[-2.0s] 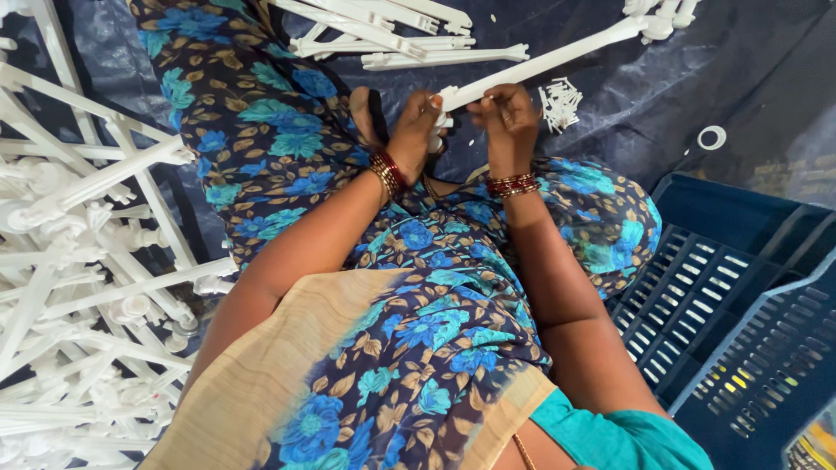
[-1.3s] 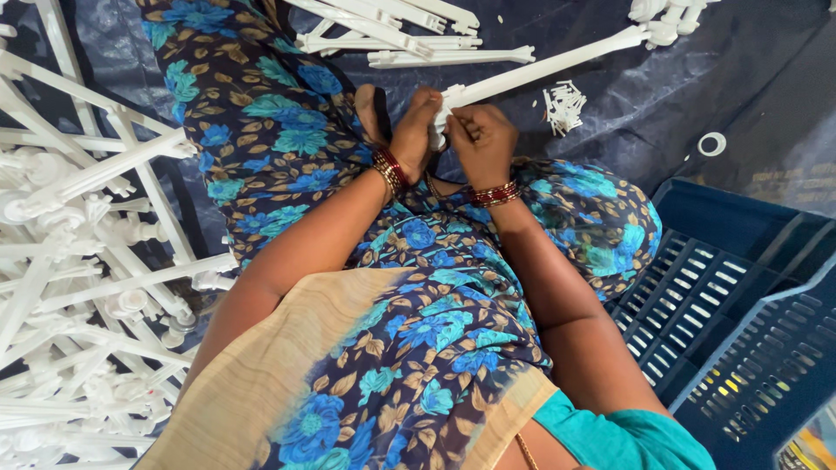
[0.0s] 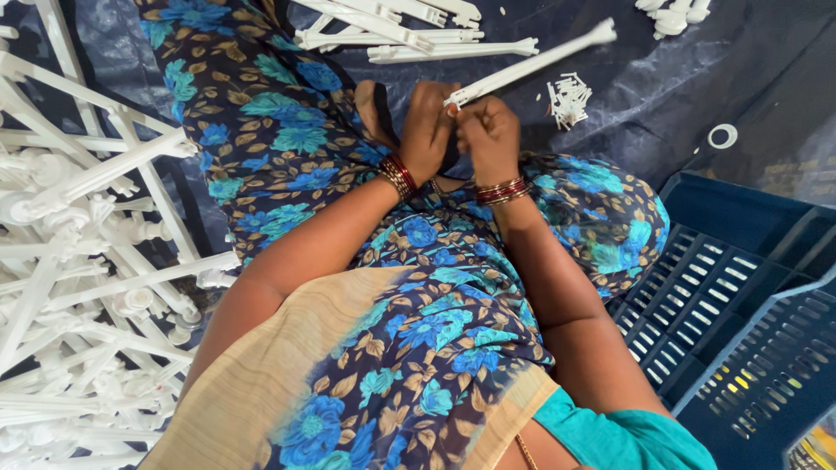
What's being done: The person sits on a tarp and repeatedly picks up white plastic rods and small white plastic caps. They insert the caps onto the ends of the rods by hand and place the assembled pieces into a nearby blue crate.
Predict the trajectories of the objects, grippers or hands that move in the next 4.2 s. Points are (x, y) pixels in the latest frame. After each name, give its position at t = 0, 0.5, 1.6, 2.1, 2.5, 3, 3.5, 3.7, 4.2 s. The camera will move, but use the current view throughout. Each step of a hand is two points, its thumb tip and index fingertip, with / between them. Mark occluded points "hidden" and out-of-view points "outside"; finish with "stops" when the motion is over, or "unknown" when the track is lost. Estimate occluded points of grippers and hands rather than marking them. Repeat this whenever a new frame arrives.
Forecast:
white plastic rod: (529, 67) (535, 77) (532, 140) (536, 142) (553, 83) hidden hidden hidden hidden
white plastic cap: (440, 107) (438, 107) (447, 113) (448, 114) (480, 48) hidden hidden hidden hidden
white plastic rod: hidden hidden hidden hidden hidden outside outside (512, 82) (550, 121)
white plastic cap: hidden hidden hidden hidden hidden hidden (507, 43) (447, 112) (443, 98)
left hand: (452, 105)/(456, 86) (450, 102)/(452, 90) (464, 116)/(455, 99) (472, 128)/(460, 102) (423, 67)/(412, 47) (425, 69)/(430, 68) (430, 57)/(457, 72) (449, 74)/(463, 89) (451, 96)/(444, 78)
right hand: (461, 111)/(462, 118) (451, 115)/(457, 109) (462, 121)/(463, 105) (460, 120)/(469, 110) (575, 116)/(594, 113) outside (514, 81)/(516, 59) (476, 127)/(472, 111) (565, 87)/(572, 76)

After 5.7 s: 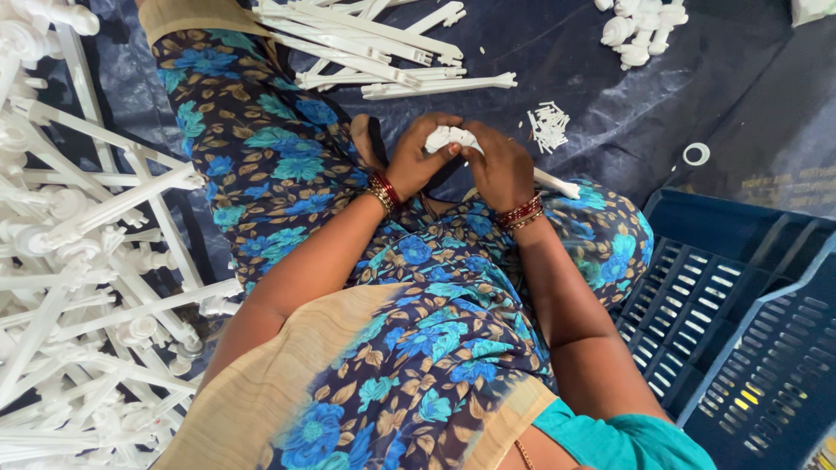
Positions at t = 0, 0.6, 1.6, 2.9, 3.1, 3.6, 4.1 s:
white plastic rod: (520, 167) (523, 152) (522, 156) (530, 146) (522, 123) (513, 79) (512, 77)
left hand: (459, 149)/(458, 122) (461, 151)/(463, 123) (459, 149)/(458, 131) (455, 149)/(452, 141) (442, 133)/(441, 132) (417, 117)/(422, 119) (416, 119)/(422, 117)
right hand: (464, 148)/(466, 126) (469, 146)/(467, 130) (468, 147)/(470, 130) (463, 150)/(460, 135) (484, 135)/(509, 108) (531, 125)/(538, 121) (524, 116)/(527, 105)

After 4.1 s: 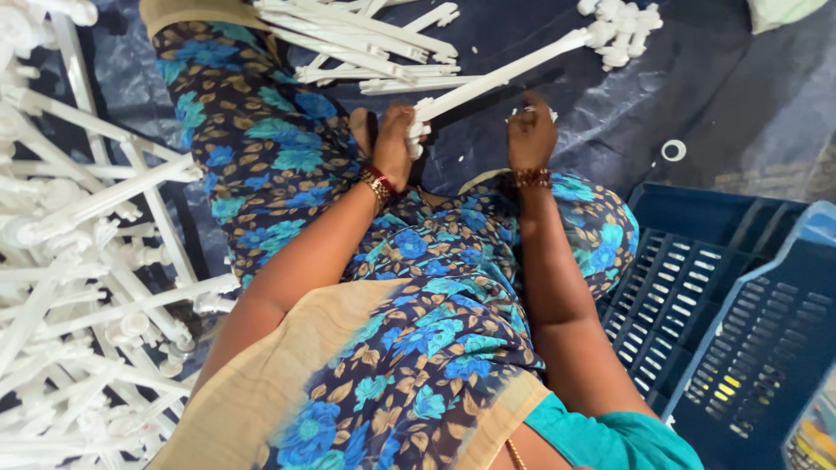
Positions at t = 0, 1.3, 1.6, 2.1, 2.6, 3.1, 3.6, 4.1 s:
white plastic rod: (503, 74) (500, 98) (514, 109) (511, 162) (509, 162) (516, 154) (521, 161) (524, 160)
white plastic cap: (417, 133) (422, 131) (420, 127) (430, 134) (431, 136) (435, 138) (437, 146) (436, 145)
left hand: (408, 114)/(413, 112) (429, 128)/(429, 120) (427, 126)/(430, 118) (447, 134)/(433, 123) (448, 140)/(435, 124) (441, 151)/(439, 126) (444, 159)/(443, 134) (444, 155)/(445, 132)
right hand: (514, 114)/(517, 103) (440, 137)/(439, 143) (434, 133)/(443, 134) (444, 150)/(445, 131) (447, 142)/(447, 128) (453, 156)/(454, 136) stops

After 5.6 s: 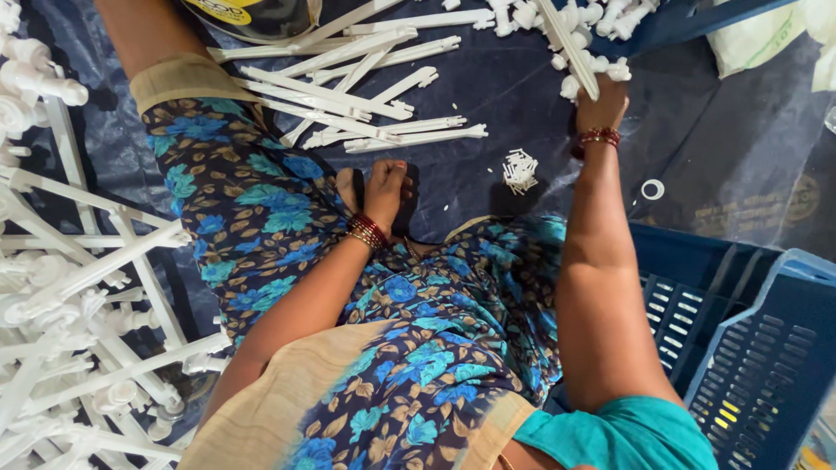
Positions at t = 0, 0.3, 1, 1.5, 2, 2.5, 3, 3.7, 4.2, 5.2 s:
white plastic rod: (567, 42) (539, 76) (537, 162) (513, 197) (499, 210) (495, 202) (492, 204) (491, 200) (478, 145) (477, 142)
white plastic cap: (575, 86) (504, 150) (403, 179) (408, 193) (418, 198) (420, 196) (420, 195) (420, 199) (400, 187) (402, 194)
left hand: (401, 166)/(403, 168) (411, 170)/(408, 164) (424, 187)/(409, 174) (431, 203)/(415, 179) (435, 205)/(428, 190) (434, 204)/(431, 186) (434, 201)/(432, 186) (435, 204)/(430, 193) (406, 178)/(407, 177) (398, 179)/(402, 178)
right hand: (585, 84)/(597, 72) (518, 138)/(527, 125) (582, 196)/(594, 179) (464, 198)/(462, 167) (446, 201)/(445, 186) (441, 198)/(442, 185) (441, 197)/(441, 182) (443, 200)/(438, 189) (545, 163)/(551, 157) (473, 186)/(474, 180)

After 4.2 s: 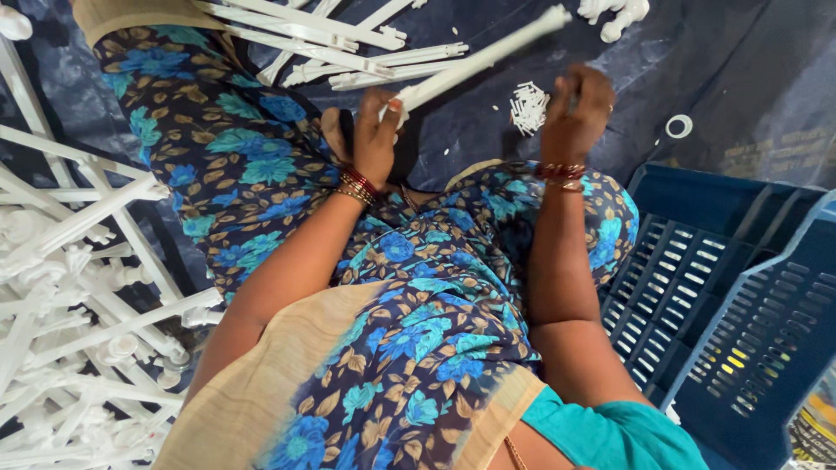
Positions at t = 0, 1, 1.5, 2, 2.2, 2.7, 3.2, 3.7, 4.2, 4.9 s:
white plastic rod: (481, 60) (481, 57) (491, 65) (475, 80) (475, 82) (484, 92) (483, 144) (486, 154) (495, 142) (495, 146)
white plastic cap: (391, 115) (394, 124) (396, 132) (400, 129) (397, 126) (388, 125) (396, 129) (400, 130) (413, 139) (414, 143)
small white plastic pin: hidden (468, 106) hidden hidden hidden (403, 132) (407, 145) (416, 145) (426, 145) (425, 147)
left hand: (397, 104)/(398, 103) (389, 105)/(393, 104) (393, 115)/(396, 112) (393, 117)/(399, 112) (395, 118)/(399, 112) (401, 116)/(397, 114) (407, 125)/(407, 124) (410, 121)/(410, 122) (419, 154)/(417, 124) (426, 158)/(421, 126)
right hand: (562, 81)/(570, 72) (476, 112)/(477, 104) (405, 130)/(406, 123) (414, 130)/(414, 135) (417, 132)/(417, 136) (400, 139)/(404, 133) (401, 158)/(414, 126) (403, 148)/(420, 133) (430, 155)/(436, 128) (429, 156)/(430, 133)

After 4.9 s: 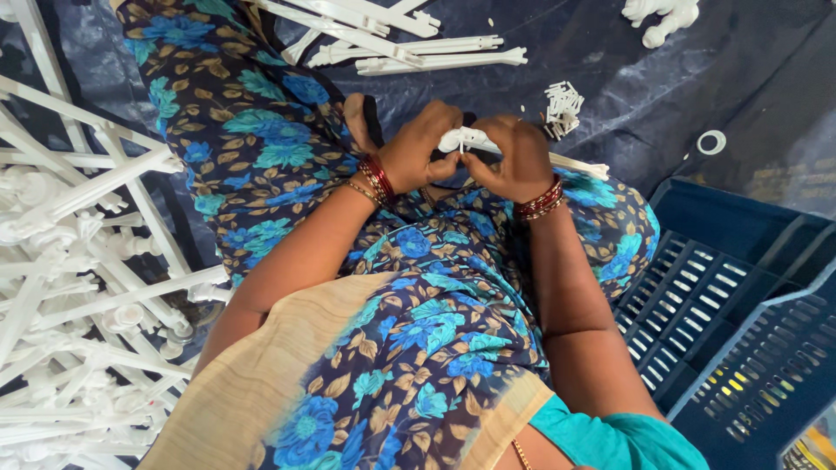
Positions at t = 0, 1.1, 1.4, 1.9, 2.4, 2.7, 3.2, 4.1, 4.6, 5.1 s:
white plastic rod: (536, 155) (228, 133) hidden hidden hidden hidden hidden hidden hidden hidden
white plastic cap: (451, 141) (7, 168) hidden hidden hidden hidden hidden hidden hidden hidden
white plastic rod: (344, 33) (344, 33) (341, 21) outside outside outside (558, 21) (561, 150) (553, 155) (544, 160)
white plastic cap: (670, 23) (670, 23) (670, 23) (655, 19) (641, 15) (602, 29) (440, 119) (449, 132) (446, 130) (452, 134)
left hand: (462, 160)/(460, 124) (407, 81)/(403, 67) (412, 80)/(406, 72) (429, 89)/(426, 85) (443, 95)/(439, 91) (437, 89)/(441, 88) (454, 124)/(453, 90) (465, 140)/(461, 122) (464, 136)/(461, 119) (469, 140)/(466, 115)
right hand: (465, 158)/(469, 133) (503, 136)/(515, 92) (415, 44)/(411, 25) outside (652, 16)/(662, 5) (609, 46)/(612, 36) (593, 102)/(599, 81) (486, 139)/(483, 121) (480, 146)/(486, 114) (480, 140)/(477, 123)

